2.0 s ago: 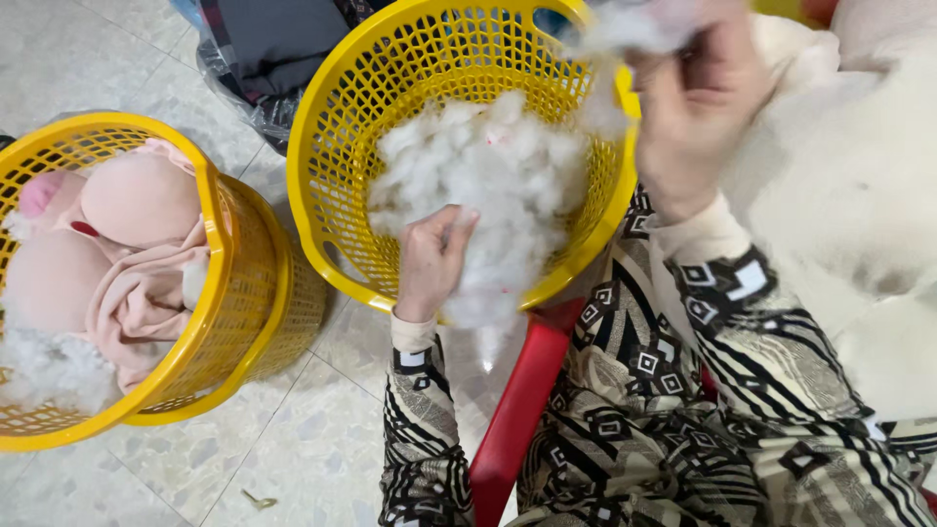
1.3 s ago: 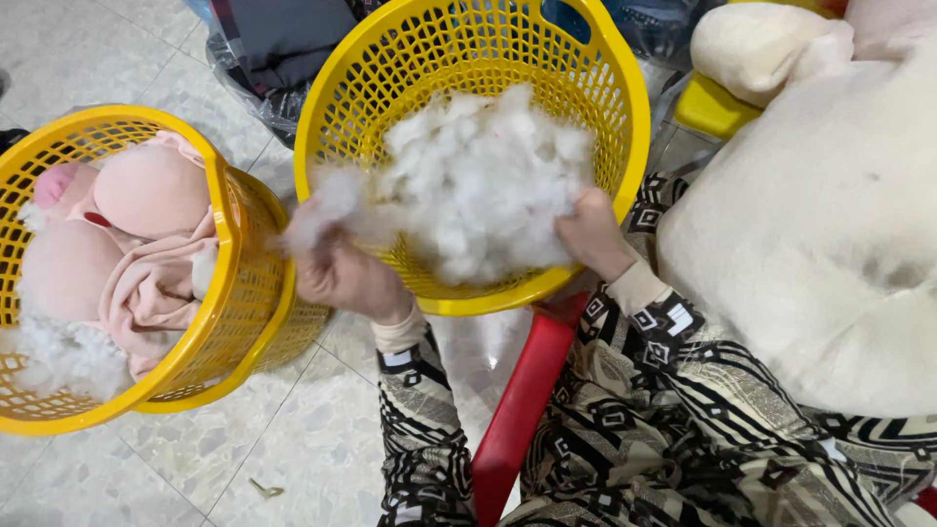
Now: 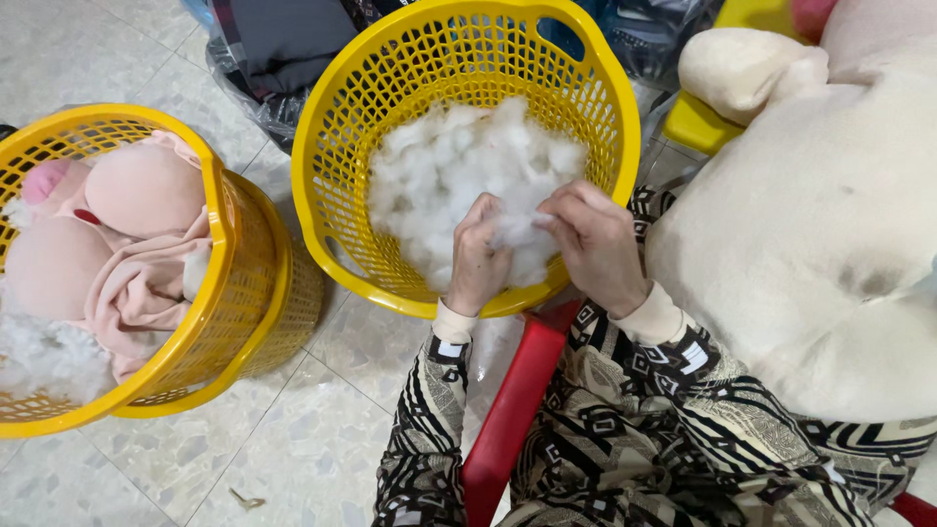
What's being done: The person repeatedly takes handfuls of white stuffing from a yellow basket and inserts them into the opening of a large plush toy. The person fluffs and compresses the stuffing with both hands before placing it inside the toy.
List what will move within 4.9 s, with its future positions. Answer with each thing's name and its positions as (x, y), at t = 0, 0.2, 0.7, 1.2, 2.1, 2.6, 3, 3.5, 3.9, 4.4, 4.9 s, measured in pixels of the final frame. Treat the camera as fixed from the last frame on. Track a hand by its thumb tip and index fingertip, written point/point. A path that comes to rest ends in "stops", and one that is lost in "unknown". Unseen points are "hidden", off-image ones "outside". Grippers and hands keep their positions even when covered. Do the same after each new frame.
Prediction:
handful of white stuffing: (518, 230) (488, 218) (471, 222) (500, 223) (497, 202) (447, 209) (445, 213) (492, 218) (512, 235) (481, 227) (509, 215)
left hand: (508, 239)/(520, 217) (472, 229)/(473, 203) (470, 223)/(445, 205) (476, 209)/(495, 188) (529, 221)/(485, 158) (442, 207)/(431, 189) (422, 208)/(419, 189) (527, 237)/(481, 177) (514, 235)/(522, 216) (462, 220)/(448, 195) (492, 217)/(474, 195)
right hand: (539, 215)/(542, 207) (666, 138)/(658, 143) (524, 234)/(542, 147) (516, 234)/(507, 218) (566, 197)/(528, 169) (634, 156)/(633, 157) (548, 176)/(565, 104) (520, 217)/(520, 200) (519, 213)/(521, 207) (539, 172)/(559, 106) (521, 237)/(515, 199)

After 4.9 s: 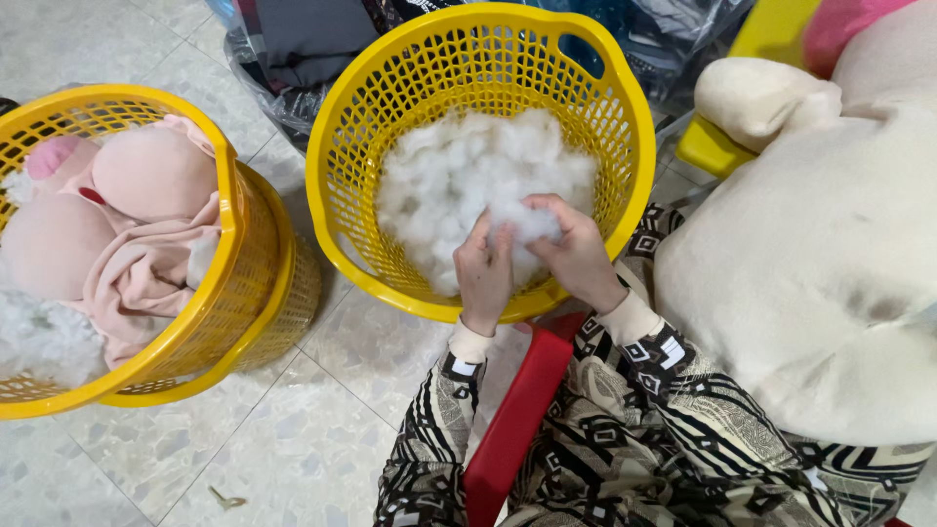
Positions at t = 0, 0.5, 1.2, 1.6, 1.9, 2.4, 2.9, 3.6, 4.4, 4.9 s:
handful of white stuffing: (521, 222) (516, 233) (561, 228) (559, 208) (527, 222) (490, 232) (474, 238) (492, 234) (531, 239) (462, 241)
left hand: (506, 223)/(488, 201) (504, 223)/(483, 199) (356, 183)/(354, 186) (508, 184)/(516, 159) (536, 219)/(523, 185) (488, 243)/(487, 225) (456, 232)/(449, 210) (386, 215)/(404, 192) (513, 256)/(517, 227) (448, 238)/(439, 225)
right hand: (531, 244)/(527, 208) (541, 254)/(527, 220) (556, 229)/(560, 211) (557, 223)/(577, 180) (565, 224)/(561, 181) (716, 146)/(707, 144) (528, 250)/(537, 191) (566, 247)/(547, 224) (541, 252)/(543, 220) (677, 122)/(686, 118)

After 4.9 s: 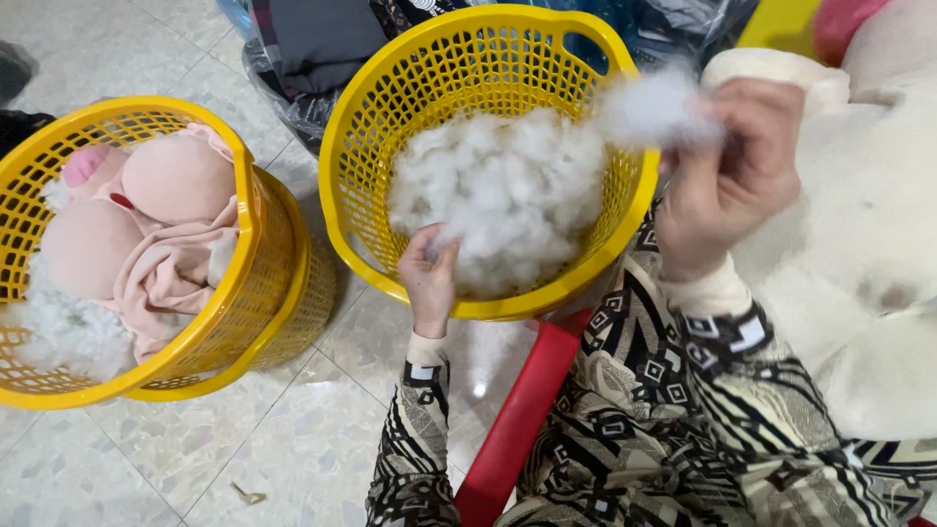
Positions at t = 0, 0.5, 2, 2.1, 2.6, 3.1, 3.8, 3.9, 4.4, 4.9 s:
large clump of white stuffing: hidden hidden outside outside outside (911, 198) (870, 215) (895, 217) outside outside
left hand: (456, 236)/(447, 223) (458, 239)/(442, 230) (608, 196)/(603, 144) (666, 199)/(670, 142) (805, 268)/(785, 179) (777, 286)/(773, 200) (784, 319)/(804, 221) (785, 306)/(801, 198) (774, 272)/(771, 157) (781, 285)/(759, 159)
right hand: (681, 118)/(689, 114) (543, 253)/(549, 213) (688, 263)/(709, 235) (822, 262)/(867, 243) (934, 290)/outside (897, 206)/(895, 204) (870, 201)/(866, 196) (914, 217)/(903, 201) outside outside

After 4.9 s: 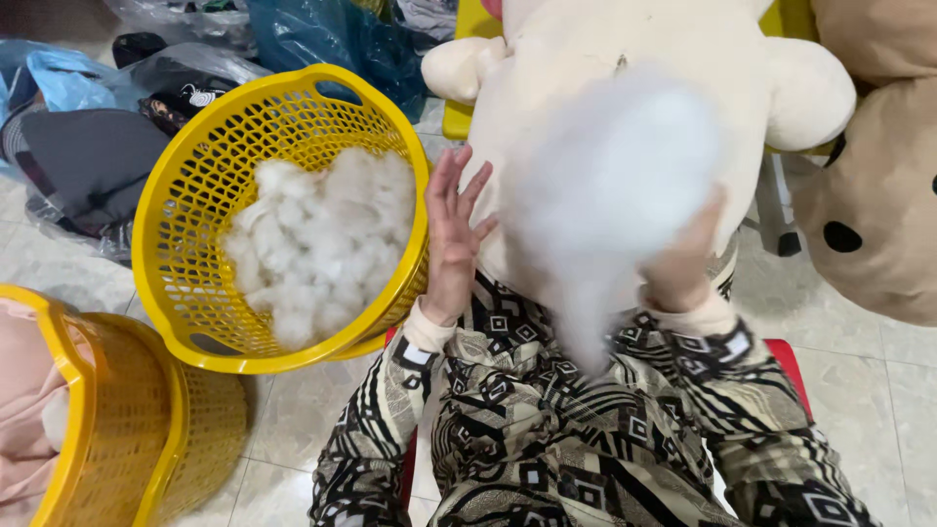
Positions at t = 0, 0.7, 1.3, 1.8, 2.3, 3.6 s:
large clump of white stuffing: (615, 183) (286, 230) (282, 262) (306, 286) (345, 225) (302, 258)
left hand: (462, 255)/(443, 151) (309, 278)/(292, 255) (265, 275)/(209, 249) (270, 269)/(267, 265) (191, 307)/(159, 274) (326, 277)/(318, 266)
right hand: (611, 186)/(607, 159) (339, 267)/(348, 192) (338, 254)/(316, 232) (335, 269)/(307, 257) (368, 209)/(367, 203) (341, 142)/(345, 143)

